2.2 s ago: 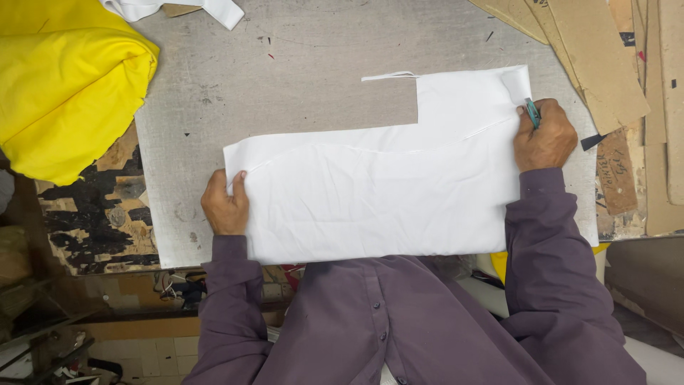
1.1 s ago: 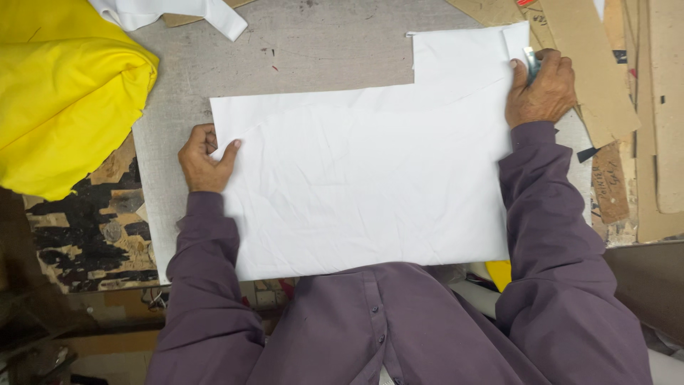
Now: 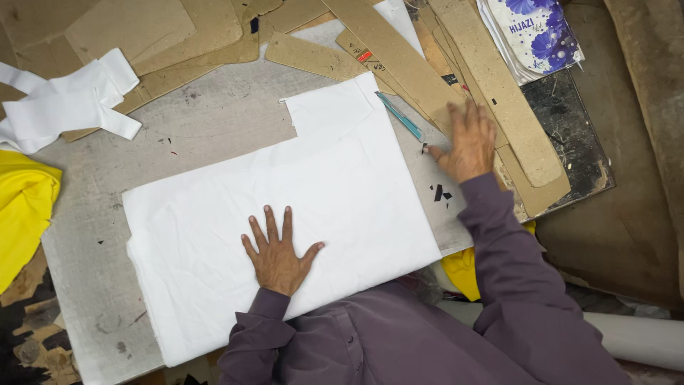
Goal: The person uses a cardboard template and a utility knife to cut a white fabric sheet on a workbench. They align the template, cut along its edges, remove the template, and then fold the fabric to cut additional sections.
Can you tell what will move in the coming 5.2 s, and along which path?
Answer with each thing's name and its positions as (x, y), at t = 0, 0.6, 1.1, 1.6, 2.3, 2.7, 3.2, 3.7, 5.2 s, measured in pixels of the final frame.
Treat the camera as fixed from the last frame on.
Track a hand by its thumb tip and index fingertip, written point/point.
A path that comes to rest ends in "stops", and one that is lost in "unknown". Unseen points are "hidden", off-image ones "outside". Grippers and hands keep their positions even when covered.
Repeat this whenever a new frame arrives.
long wide cardboard strip: (395, 56) (401, 42) (412, 39) (417, 48) (386, 70) stops
cardboard template marked with circled 10: hidden hidden hidden hidden hidden hidden (480, 79) (480, 79) (474, 121)
short plain cardboard template: (324, 61) (324, 61) (324, 61) (324, 61) (324, 61) (324, 61) (324, 61) (324, 61) (303, 49)
pale cardboard strip with rounded ends: (502, 91) (502, 91) (502, 91) (502, 91) (491, 66) (495, 65) (506, 60) (514, 62) (454, 65)
left hand: (325, 244)/(286, 208) (321, 244)/(285, 209) (319, 245)/(283, 211) (319, 246)/(282, 212) (319, 247)/(284, 212) (319, 245)/(284, 212) (319, 246)/(283, 212) (319, 246)/(283, 212) (281, 64)/(284, 43)
right hand: (429, 151)/(452, 105) (467, 113)/(467, 79) (421, 123)/(427, 96) (483, 132)/(516, 86) (497, 120)/(514, 91) (510, 127)/(524, 94) (516, 119)/(518, 83) (497, 134)/(526, 124) (522, 183)/(528, 185)

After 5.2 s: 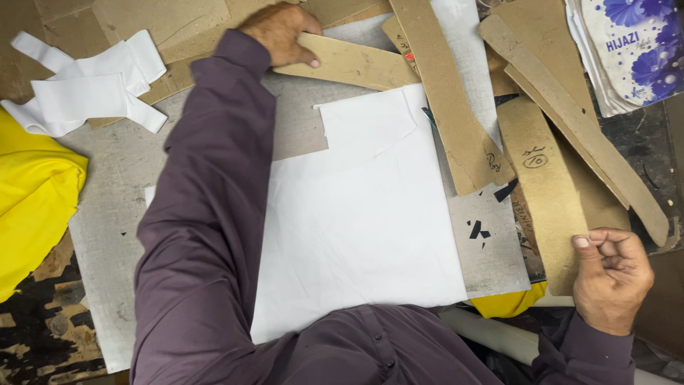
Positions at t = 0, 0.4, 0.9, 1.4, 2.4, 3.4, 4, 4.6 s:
cardboard template marked with circled 10: (537, 166) (607, 143) (332, 234) (301, 244) (270, 250) (238, 235) (242, 230) (280, 75)
short plain cardboard template: (347, 62) (251, 126) (311, 254) (302, 249) (272, 259) (239, 244) (242, 237) (273, 91)
left hand: (320, 67)/(325, 42) (190, 160)/(199, 134) (230, 242)/(239, 220) (237, 278)/(217, 239) (218, 277)/(199, 236) (184, 266)/(133, 237) (184, 267)/(136, 238) (187, 259)/(147, 230)
right hand: (579, 242)/(586, 246) (556, 222)/(565, 206) (391, 214)/(381, 207) (381, 239)/(388, 205) (348, 249)/(338, 216) (310, 234)/(305, 202) (308, 227)/(295, 199) (384, 104)/(393, 59)

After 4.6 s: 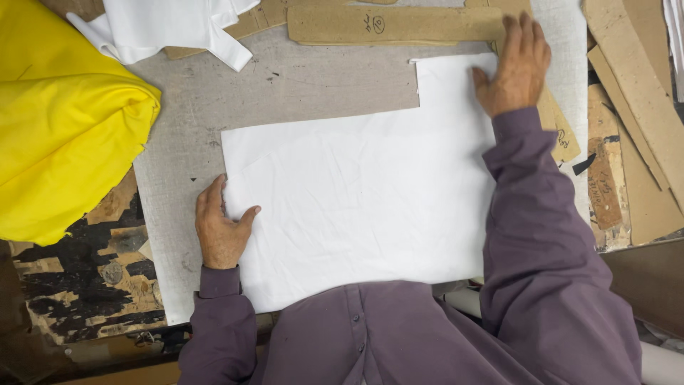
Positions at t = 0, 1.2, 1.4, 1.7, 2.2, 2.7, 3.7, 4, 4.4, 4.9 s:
white fabric sheet: (358, 192) (437, 244) (498, 304) (576, 362) outside (367, 194) (395, 200) (396, 197) (412, 291) (366, 217)
left hand: (259, 211)/(221, 177) (320, 310)/(317, 288) (334, 329)/(340, 316) (375, 323)/(377, 319) outside (323, 195)/(310, 167) (262, 154)/(259, 146) (256, 148)/(255, 142) (167, 310)/(166, 305) (197, 184)/(189, 179)
right hand: (478, 68)/(512, 19) (408, 289)/(408, 277) (524, 377)/(524, 363) outside outside (517, 346)/(516, 335) (524, 115)/(564, 94) (516, 117)/(532, 106) (631, 243)/(625, 243) (493, 134)/(501, 132)

